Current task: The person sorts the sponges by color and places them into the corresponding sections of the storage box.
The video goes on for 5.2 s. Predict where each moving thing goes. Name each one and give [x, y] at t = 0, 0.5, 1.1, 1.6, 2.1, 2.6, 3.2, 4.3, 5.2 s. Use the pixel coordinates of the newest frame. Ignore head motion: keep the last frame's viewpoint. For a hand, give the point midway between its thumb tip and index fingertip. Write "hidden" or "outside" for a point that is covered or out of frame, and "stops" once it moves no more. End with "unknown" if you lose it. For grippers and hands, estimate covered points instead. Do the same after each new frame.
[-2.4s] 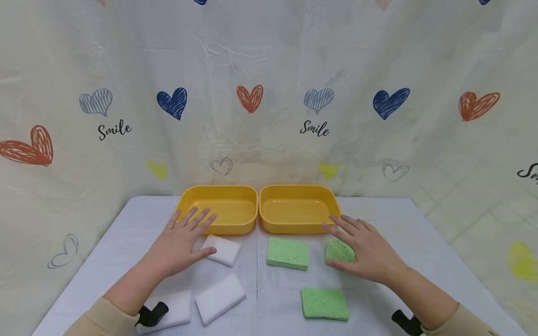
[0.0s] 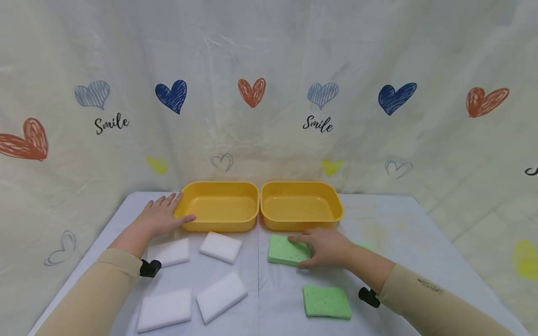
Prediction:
green sponge: [288, 250] [288, 250] [289, 243] [280, 230] [248, 212] [222, 204] [215, 207] stops
right hand: [300, 255] [301, 255] [302, 248] [294, 235] [262, 216] [234, 206] [227, 209] [235, 199] [307, 221]

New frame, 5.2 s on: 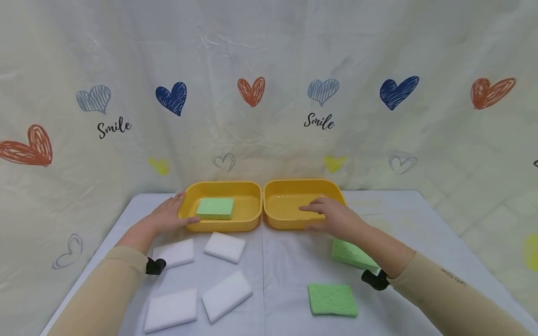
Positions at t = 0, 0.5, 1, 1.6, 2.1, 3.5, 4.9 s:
green sponge: [332, 301] [332, 301] [332, 301] [331, 297] [320, 256] [247, 202] [240, 207]
right hand: [309, 220] [336, 246] [347, 295] [346, 300] [336, 261] [261, 205] [252, 207]

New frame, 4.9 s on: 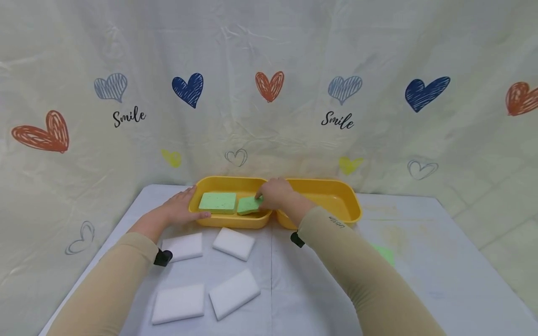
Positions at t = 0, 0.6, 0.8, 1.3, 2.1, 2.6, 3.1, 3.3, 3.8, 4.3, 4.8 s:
green sponge: [251, 204] [252, 207] [254, 207] [263, 211] stops
right hand: [264, 205] [266, 206] [267, 204] [271, 199] [310, 208] [329, 218] [357, 240] [369, 247] [381, 263] [385, 260] [384, 253]

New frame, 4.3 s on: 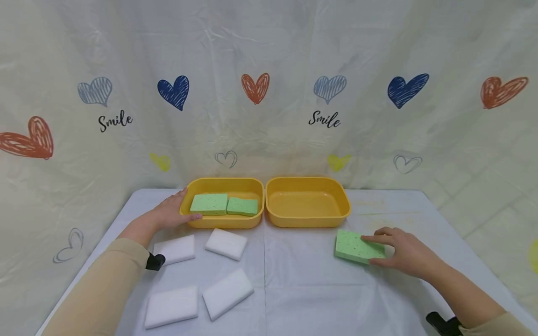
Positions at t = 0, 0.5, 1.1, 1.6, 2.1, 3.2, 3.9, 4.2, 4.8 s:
green sponge: [360, 247] [357, 240] [311, 210] [264, 198] [235, 197] [226, 203] stops
right hand: [373, 253] [372, 246] [325, 215] [277, 203] [246, 201] [239, 200] [276, 193] [302, 196] [343, 201]

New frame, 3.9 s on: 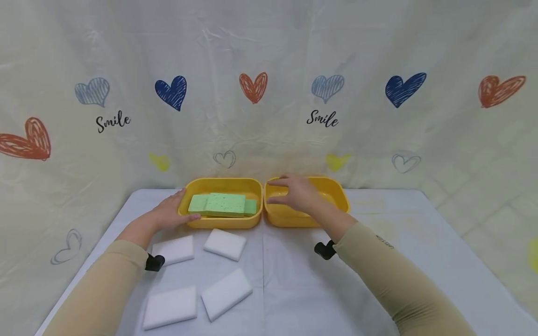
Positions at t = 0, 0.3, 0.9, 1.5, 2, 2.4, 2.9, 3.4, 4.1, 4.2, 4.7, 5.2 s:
left hand: [199, 202] [198, 202] [198, 203] [197, 203] [198, 202] [197, 201] [199, 204] [212, 227] [229, 251] [230, 251] [229, 250] [221, 249]
right hand: [274, 193] [300, 196] [341, 201] [345, 198] stops

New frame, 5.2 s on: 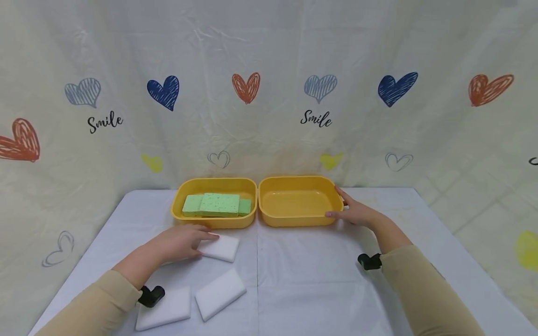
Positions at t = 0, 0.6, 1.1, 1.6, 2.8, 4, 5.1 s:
white sponge: [219, 247] [221, 243] [243, 225] [265, 202] [281, 204] stops
left hand: [215, 248] [219, 247] [240, 232] [263, 207] [282, 203] [235, 213] [175, 252]

